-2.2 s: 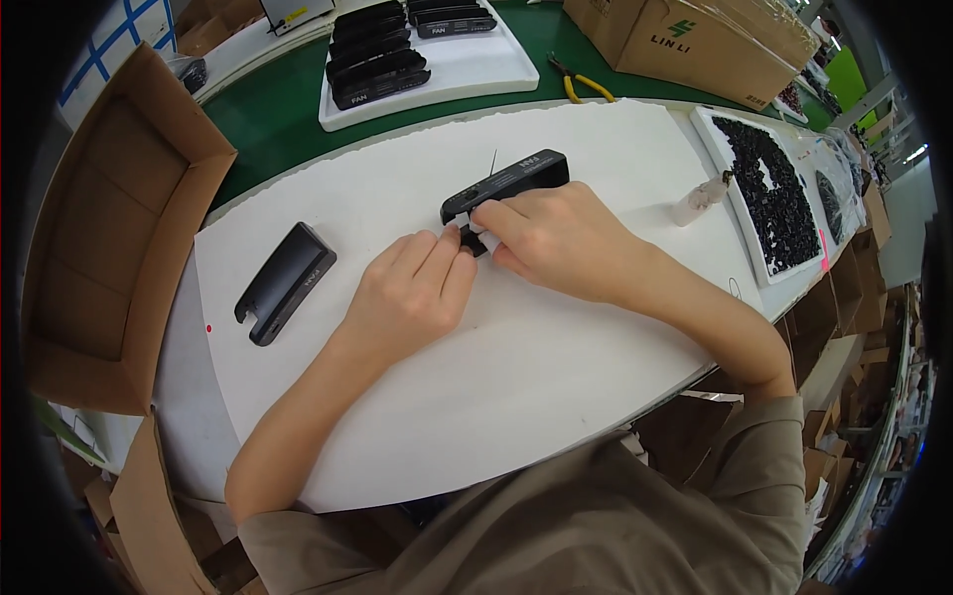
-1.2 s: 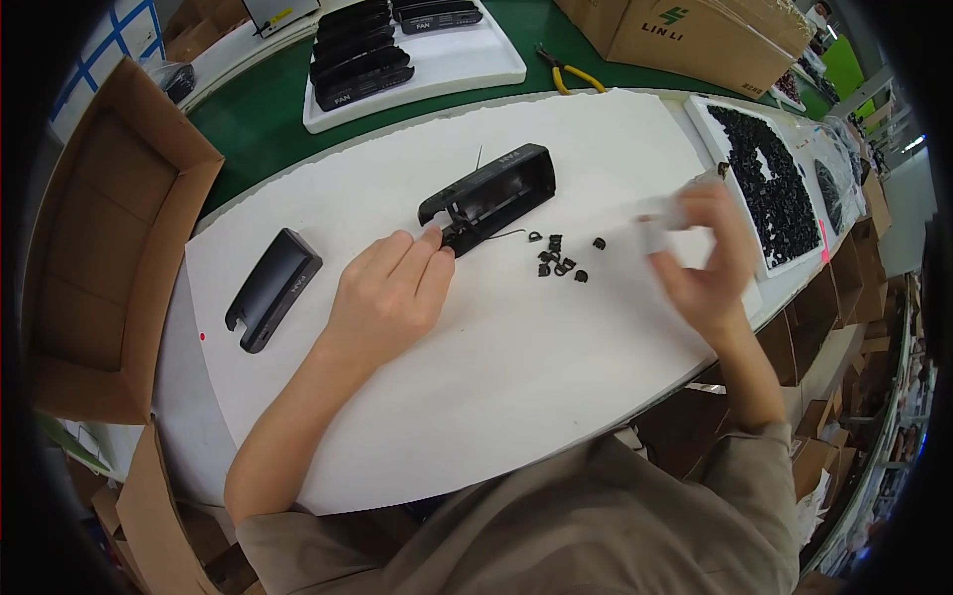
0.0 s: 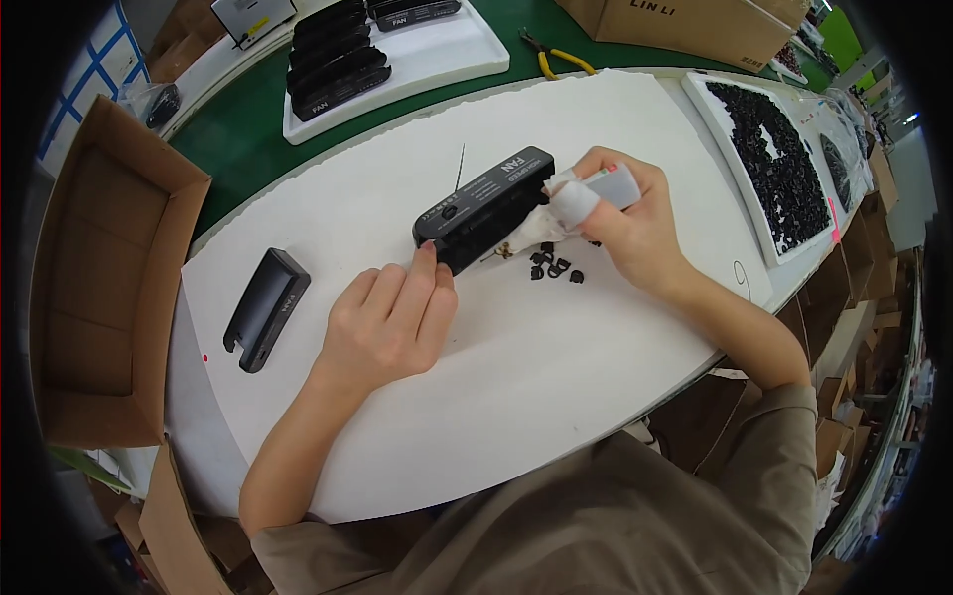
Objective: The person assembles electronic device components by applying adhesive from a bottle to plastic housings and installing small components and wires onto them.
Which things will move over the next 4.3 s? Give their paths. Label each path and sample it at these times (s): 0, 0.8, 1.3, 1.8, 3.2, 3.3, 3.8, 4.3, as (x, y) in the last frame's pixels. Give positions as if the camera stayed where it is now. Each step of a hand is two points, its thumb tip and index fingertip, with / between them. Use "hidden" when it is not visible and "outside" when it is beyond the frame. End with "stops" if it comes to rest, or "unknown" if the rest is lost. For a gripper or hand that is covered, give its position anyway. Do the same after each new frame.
black plastic fan housing: (484, 207) (484, 209) (485, 209) (486, 209) (480, 202) (464, 184) (477, 127) (563, 109)
white glue bottle: (578, 205) (550, 207) (548, 209) (552, 212) (597, 185) (655, 169) (727, 202) (749, 200)
right hand: (556, 197)/(565, 193) (518, 212)/(536, 198) (517, 212)/(534, 199) (516, 217)/(534, 198) (603, 154)/(583, 175) (686, 141)/(640, 162) (728, 215)/(697, 193) (749, 211)/(714, 198)

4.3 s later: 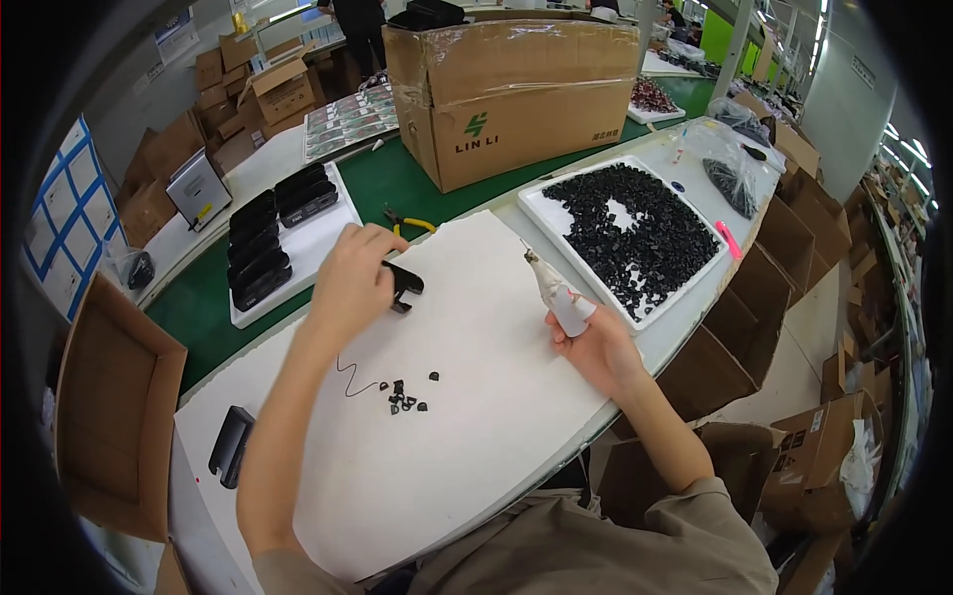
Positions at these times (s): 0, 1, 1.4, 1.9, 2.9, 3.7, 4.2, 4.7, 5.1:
black plastic fan housing: (395, 283) (316, 227) (318, 223) (310, 228) stops
black plastic fan housing: (231, 443) (231, 443) (231, 443) (231, 443) (371, 330) (344, 342) (366, 317) (374, 319) (383, 319)
white glue bottle: (558, 296) (553, 299) (550, 298) (552, 293) (485, 281) stops
small black plastic clip: (433, 375) (433, 375) (433, 375) (433, 375) (433, 375) (433, 375) (404, 337) hidden hidden
left hand: (379, 275)/(400, 251) (300, 247)/(296, 228) (302, 239)/(299, 229) (271, 340)/(259, 300) (380, 351)/(371, 310) (338, 318)/(353, 304) (370, 351)/(356, 297) (382, 355)/(370, 319) (382, 355)/(373, 325)
right hand: (578, 300)/(548, 301) (588, 300)/(555, 301) (587, 300)/(555, 301) (575, 315)/(555, 290) (529, 318)/(530, 288) (461, 362)/(449, 355) (433, 342)/(426, 325) (420, 342)/(396, 331) (437, 351)/(407, 339)

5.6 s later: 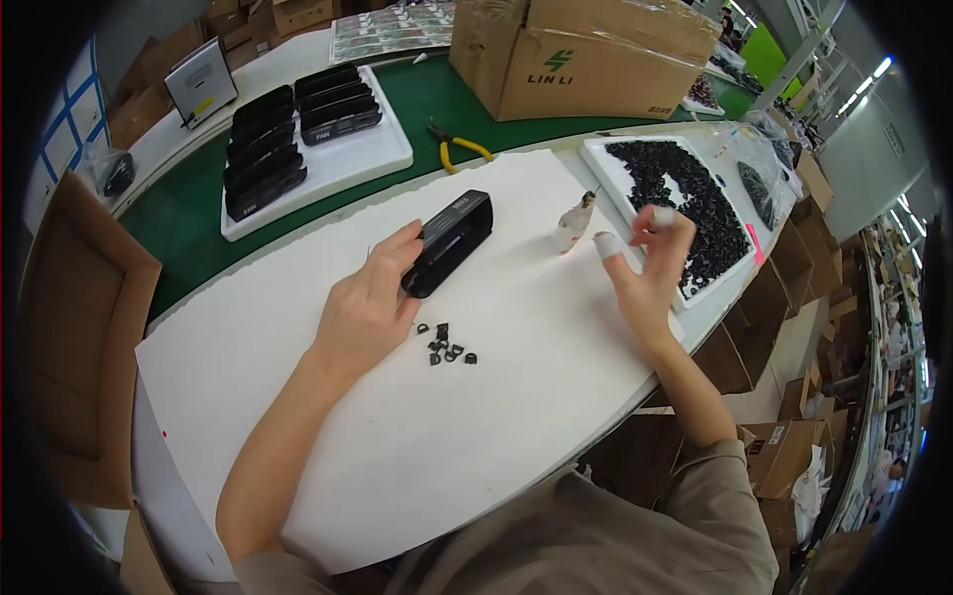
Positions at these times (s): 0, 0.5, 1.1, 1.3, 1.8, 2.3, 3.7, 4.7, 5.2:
black plastic fan housing: (448, 242) (441, 244) (455, 245) (455, 248) (454, 250) (457, 251) (421, 225) (457, 279) (461, 287)
white glue bottle: (572, 225) (563, 213) (507, 236) (507, 237) (504, 244) (507, 252) (631, 224) (605, 242) (598, 245)
left hand: (407, 288)/(411, 249) (399, 293)/(401, 251) (416, 292)/(431, 256) (415, 296)/(433, 259) (410, 298)/(434, 261) (409, 299)/(437, 267) (413, 303)/(412, 243) (418, 305)/(424, 292) (404, 314)/(413, 306)
right hand: (596, 242)/(644, 211) (550, 238)/(560, 197) (513, 207)/(502, 216) (508, 214)/(499, 221) (501, 224)/(495, 232) (491, 247)/(499, 233) (655, 241)/(615, 211) (603, 270)/(606, 230) (606, 309)/(623, 277)

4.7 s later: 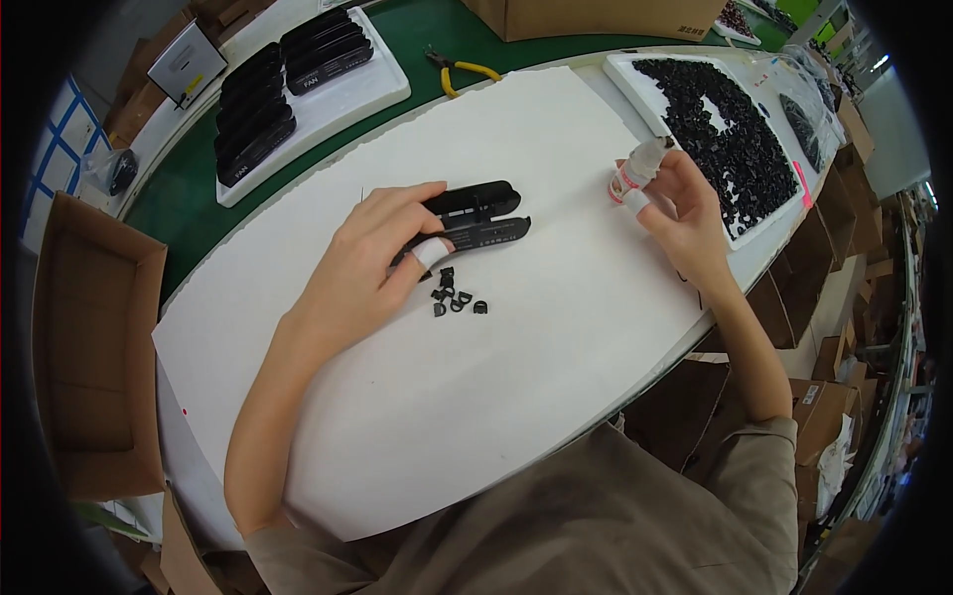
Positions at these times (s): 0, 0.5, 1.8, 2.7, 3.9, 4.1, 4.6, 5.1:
white glue bottle: (637, 170) (627, 173) (627, 173) (627, 173) (634, 167) (663, 151) (658, 160) (652, 162)
small black plastic clip: (479, 308) (479, 308) (514, 319) (511, 288) (473, 181) (473, 181) stops
left hand: (420, 251)/(426, 235) (408, 261)/(414, 252) (410, 263)/(414, 250) (438, 268)/(422, 256) (420, 261)/(420, 256) (423, 252)/(414, 258) stops
right hand: (636, 203)/(638, 156) (640, 249)/(659, 212) (549, 315)/(521, 297) (548, 302)/(532, 266) (624, 210)/(651, 177) (662, 194)/(717, 168) (649, 182)/(677, 135) (659, 182)/(664, 151)

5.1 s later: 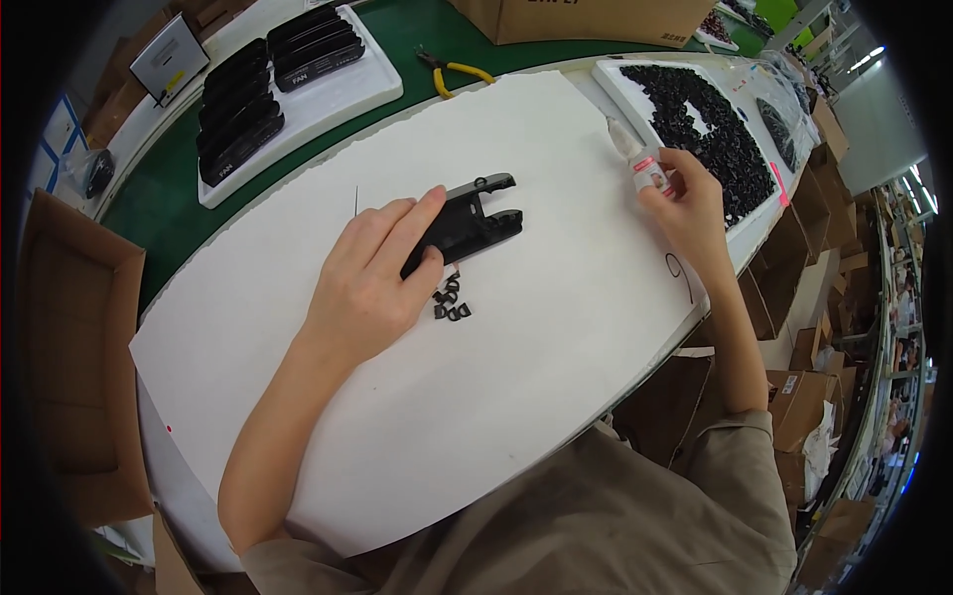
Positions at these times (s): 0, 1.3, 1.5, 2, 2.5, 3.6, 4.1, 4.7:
black plastic fan housing: (459, 228) (468, 231) (466, 233) hidden hidden (397, 191) (334, 83) (336, 81)
white glue bottle: (640, 164) (572, 202) (573, 204) (572, 208) (576, 207) (613, 147) (579, 159) (584, 165)
right hand: (646, 183)/(651, 153) (568, 200)/(563, 204) (564, 207)/(565, 207) (559, 213)/(563, 213) (562, 211)/(567, 211) (600, 175)/(594, 134) (573, 194)/(570, 165) (580, 199)/(576, 165)

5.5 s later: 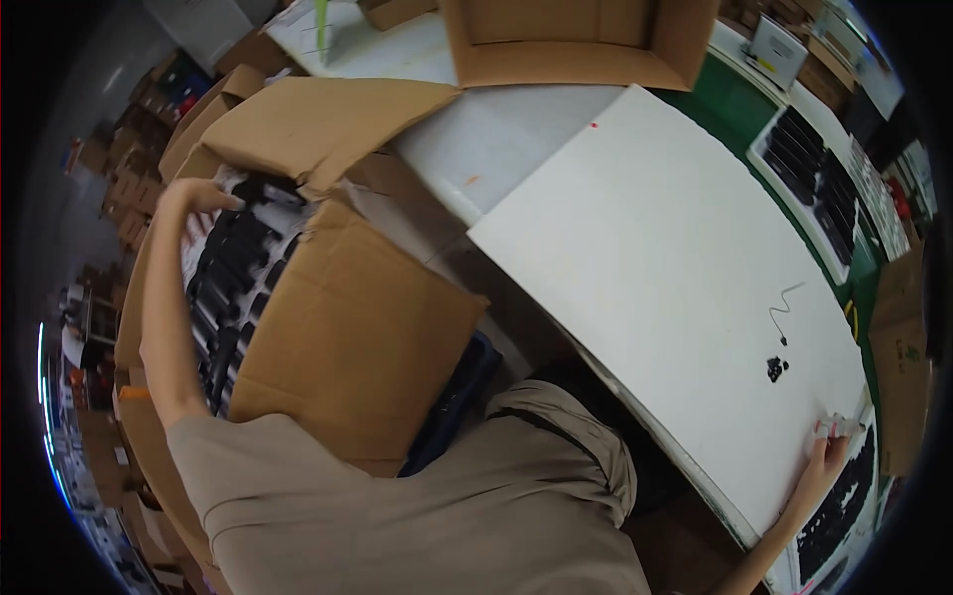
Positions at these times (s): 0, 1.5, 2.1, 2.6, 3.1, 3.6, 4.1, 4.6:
black plastic fan housing: hidden (262, 230) (259, 228) (273, 219) (199, 141) (711, 279) (708, 303) (709, 331)
black plastic fan housing: hidden hidden hidden (285, 228) (203, 155) (697, 288) (690, 254) (690, 254)
left hand: (236, 204)/(222, 209) (238, 250)/(270, 214) (235, 245)/(267, 215) (263, 244)/(279, 200) (185, 171)/(199, 123) (673, 282)/(708, 251) (655, 320)/(709, 280) (657, 317)/(686, 282)
right hand: (824, 439)/(837, 419) (835, 422)/(846, 406) (835, 421)/(844, 407) unknown

